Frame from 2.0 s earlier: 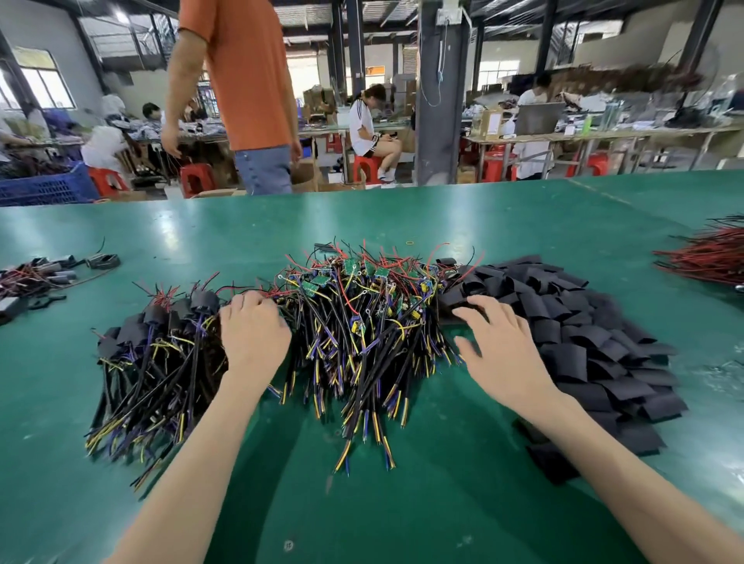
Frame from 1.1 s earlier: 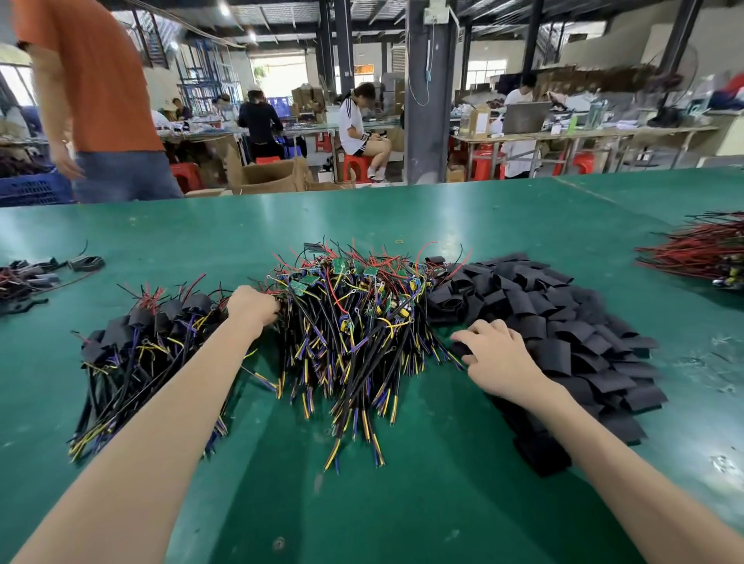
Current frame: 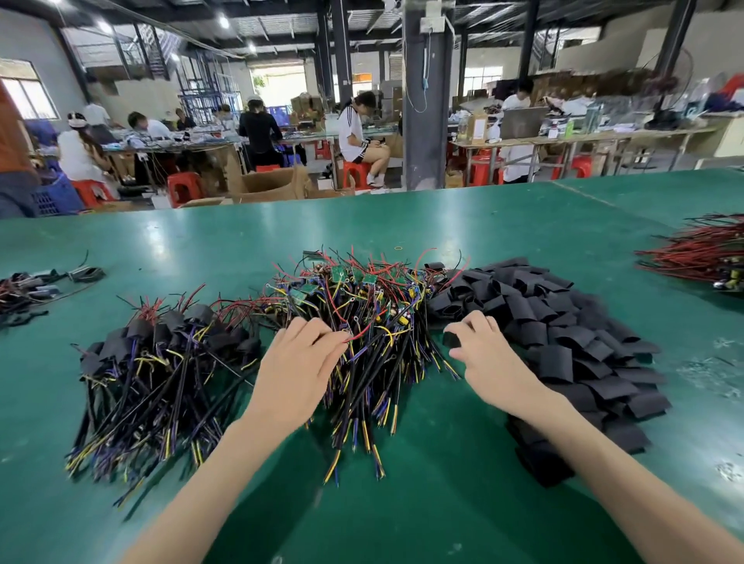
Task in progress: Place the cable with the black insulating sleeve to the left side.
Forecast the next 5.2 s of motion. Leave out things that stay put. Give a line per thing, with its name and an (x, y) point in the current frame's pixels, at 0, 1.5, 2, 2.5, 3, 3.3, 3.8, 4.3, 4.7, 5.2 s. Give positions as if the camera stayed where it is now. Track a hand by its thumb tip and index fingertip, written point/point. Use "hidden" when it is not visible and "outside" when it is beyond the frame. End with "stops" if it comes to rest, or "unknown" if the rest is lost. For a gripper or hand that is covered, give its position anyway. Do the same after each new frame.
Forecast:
cable bundle with small circuit board: (305, 352) (331, 360) (363, 364) (365, 368) (366, 372) (370, 363) (370, 368) (374, 365) (379, 375) (377, 372)
black insulating sleeve: (452, 340) (410, 352) (401, 361) (397, 367) (395, 371) (403, 361) (402, 365) stops
left hand: (342, 343)/(341, 337) (356, 358)/(371, 320) (372, 373)/(372, 353) (378, 376)/(380, 351) (379, 380)/(382, 342) (368, 366)/(376, 338) (372, 367)/(373, 367) (376, 363)/(375, 367) (388, 375)/(383, 380) (380, 372)/(377, 375)
right hand: (461, 353)/(448, 345) (414, 368)/(401, 332) (399, 372)/(388, 338) (393, 380)/(386, 349) (395, 388)/(386, 356) (397, 376)/(390, 345) (394, 381)/(387, 349) (392, 379)/(398, 347) (403, 376)/(409, 370) (411, 371)/(410, 363)

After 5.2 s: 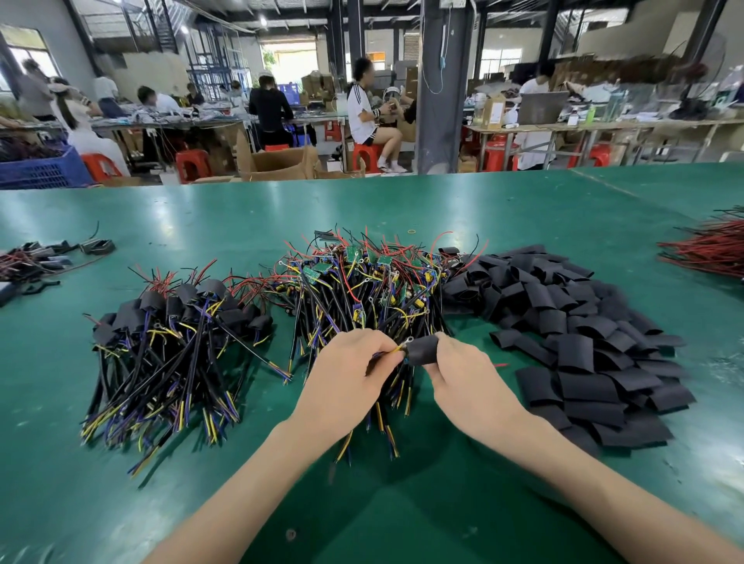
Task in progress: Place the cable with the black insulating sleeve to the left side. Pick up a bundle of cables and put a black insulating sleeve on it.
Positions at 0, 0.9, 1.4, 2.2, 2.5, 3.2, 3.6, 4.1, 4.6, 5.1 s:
cable bundle with small circuit board: (393, 352) (378, 340) (382, 347) (384, 361) (385, 359) (376, 349) (201, 315) (202, 349) hidden hidden
black insulating sleeve: (422, 350) (403, 339) (409, 350) (407, 361) (408, 358) (401, 347) (215, 277) (215, 292) hidden hidden
left hand: (396, 353)/(393, 356) (380, 345)/(377, 358) (384, 349)/(384, 362) (388, 362)/(384, 374) (388, 361)/(386, 369) (376, 350)/(376, 354) (195, 295)/(190, 277) (236, 337)/(245, 324) (281, 313)/(275, 305) (360, 280)/(359, 290)
right hand: (427, 353)/(426, 346) (430, 343)/(431, 334) (425, 361)/(408, 339) (422, 365)/(426, 361) (422, 360)/(425, 357) (418, 359)/(410, 341) (481, 345)/(499, 301) (500, 341)/(497, 316) (467, 320)/(483, 311) (467, 314)/(479, 293)

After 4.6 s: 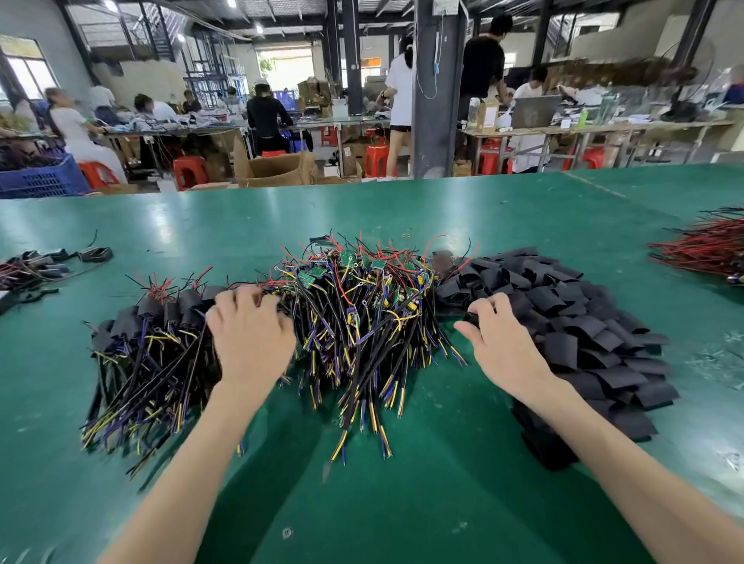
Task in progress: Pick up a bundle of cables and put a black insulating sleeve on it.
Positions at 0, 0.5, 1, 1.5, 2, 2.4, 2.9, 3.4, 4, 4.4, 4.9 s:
cable bundle with small circuit board: hidden (339, 299) (320, 278) (324, 314) (349, 325) (373, 347) (380, 327) (385, 340) (392, 343) stops
black insulating sleeve: (471, 317) (470, 310) (463, 315) (450, 318) (440, 325) (433, 341) (452, 309) (429, 340) (427, 344) (420, 349) (415, 346)
left hand: (276, 318)/(270, 310) (353, 285)/(352, 294) (345, 268)/(350, 245) (348, 303)/(349, 303) (373, 328)/(381, 305) (391, 351)/(396, 322) (370, 328)/(374, 334) (382, 342)/(389, 339) (383, 346)/(393, 333) (389, 351)/(399, 337) (390, 346)/(395, 343)
right hand: (458, 321)/(474, 313) (458, 316)/(470, 296) (448, 318)/(455, 296) (443, 332)/(442, 310) (430, 338)/(427, 309) (421, 351)/(415, 331) (438, 320)/(438, 298) (420, 351)/(410, 325) (416, 356)/(405, 329) (412, 360)/(401, 331) (408, 361)/(400, 329)

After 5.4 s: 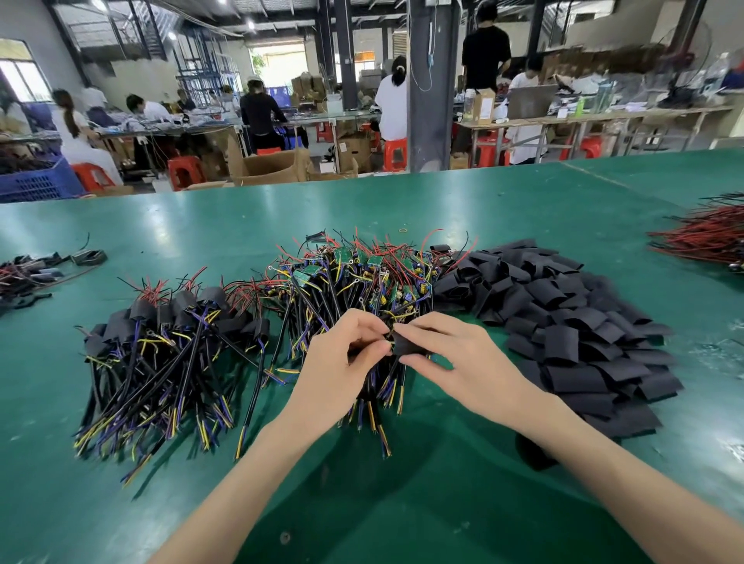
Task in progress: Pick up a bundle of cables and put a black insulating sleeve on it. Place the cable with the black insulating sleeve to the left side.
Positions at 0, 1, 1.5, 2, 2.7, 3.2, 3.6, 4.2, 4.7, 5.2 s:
cable bundle with small circuit board: hidden hidden (279, 278) (279, 335) (302, 324) (315, 337) (316, 337) (354, 346) (360, 351) (355, 355)
black insulating sleeve: hidden hidden hidden (487, 325) (461, 311) (454, 309) (451, 304) (419, 323) (403, 338) (395, 353)
left hand: (382, 343)/(387, 333) (262, 266)/(257, 271) (288, 254)/(292, 256) (274, 341)/(278, 346) (312, 327)/(340, 308) (336, 333)/(347, 328) (335, 332)/(346, 325) (370, 345)/(376, 334) (379, 350)/(375, 344) (380, 354)/(379, 347)
right hand: (402, 357)/(395, 327) (499, 332)/(513, 311) (506, 329)/(516, 312) (493, 335)/(484, 316) (456, 326)/(450, 303) (448, 323)/(441, 297) (446, 319)/(435, 290) (427, 334)/(424, 305) (406, 351)/(401, 322) (405, 366)/(397, 333)

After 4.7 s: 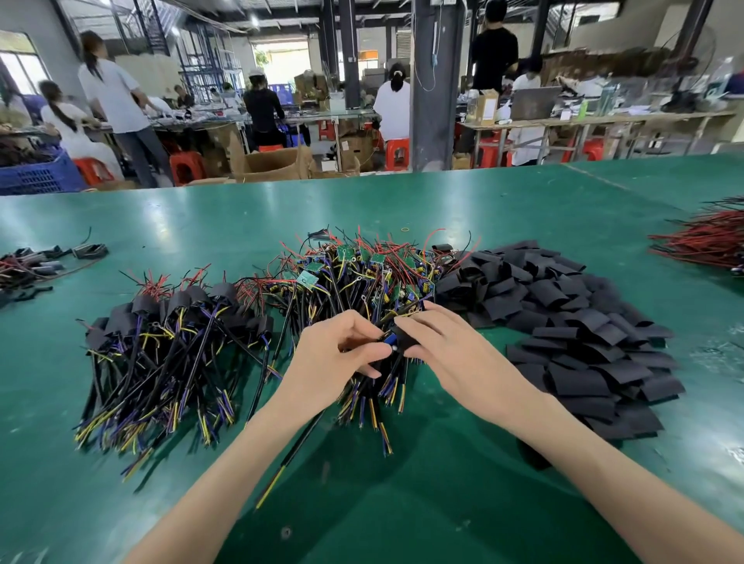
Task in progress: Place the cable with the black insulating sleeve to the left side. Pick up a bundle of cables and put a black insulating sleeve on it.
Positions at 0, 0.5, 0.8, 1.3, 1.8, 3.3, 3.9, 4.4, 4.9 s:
black insulating sleeve: (406, 336) (397, 351) (403, 339) (412, 335) (402, 346) hidden hidden hidden hidden
cable bundle with small circuit board: hidden hidden hidden hidden hidden (277, 307) (327, 339) (343, 343) (335, 326)
left hand: (381, 348)/(378, 342) (382, 352)/(381, 345) (377, 347)/(381, 326) (373, 343)/(378, 350) (379, 348)/(383, 355) (280, 289)/(276, 280) (302, 354)/(317, 350) (385, 341)/(371, 316) (346, 322)/(365, 282)
right hand: (408, 350)/(403, 320) (407, 364)/(400, 331) (412, 351)/(406, 325) (403, 354)/(415, 311) (388, 362)/(398, 327) (494, 323)/(498, 300) (496, 322)/(499, 301) (532, 323)/(512, 302) (493, 321)/(488, 296)

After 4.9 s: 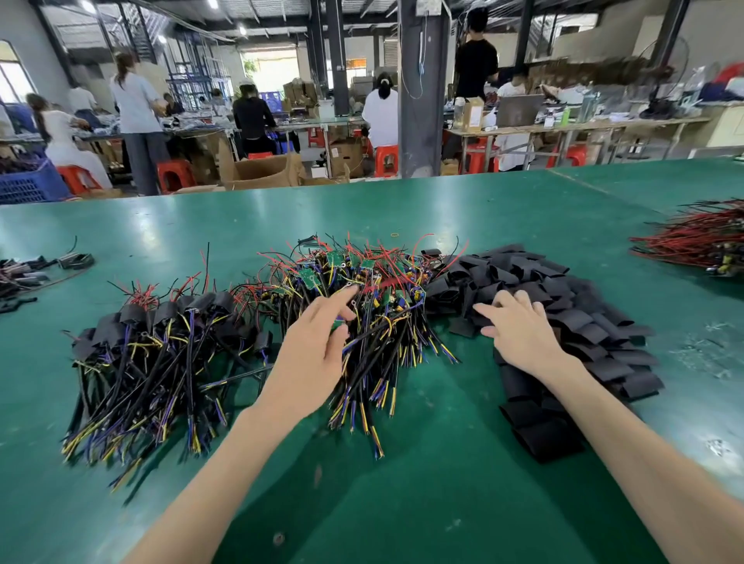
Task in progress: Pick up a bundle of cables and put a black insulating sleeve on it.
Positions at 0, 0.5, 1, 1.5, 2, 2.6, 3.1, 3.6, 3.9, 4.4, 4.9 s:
cable bundle with small circuit board: (325, 331) (336, 342) (332, 335) (352, 335) (358, 340) (372, 338) (375, 348) (371, 363) (365, 365) (211, 293) (185, 348)
black insulating sleeve: (482, 316) (467, 315) (449, 320) (433, 319) (413, 331) (418, 341) (411, 347) (397, 365) (395, 364) (229, 248) (198, 293)
left hand: (336, 328)/(354, 287) (358, 329)/(372, 312) (351, 323)/(364, 302) (338, 365)/(390, 295) (374, 337)/(379, 316) (377, 338)/(376, 326) (383, 354)/(384, 339) (393, 370)/(381, 335) (393, 374)/(385, 315) (220, 277)/(202, 254) (207, 304)/(191, 287)
right hand: (482, 323)/(476, 299) (454, 323)/(459, 299) (437, 332)/(434, 310) (426, 337)/(424, 307) (406, 349)/(401, 317) (405, 354)/(396, 341) (401, 359)/(390, 336) (394, 372)/(381, 348) (397, 369)/(381, 345) (428, 336)/(428, 283) (438, 338)/(441, 300)

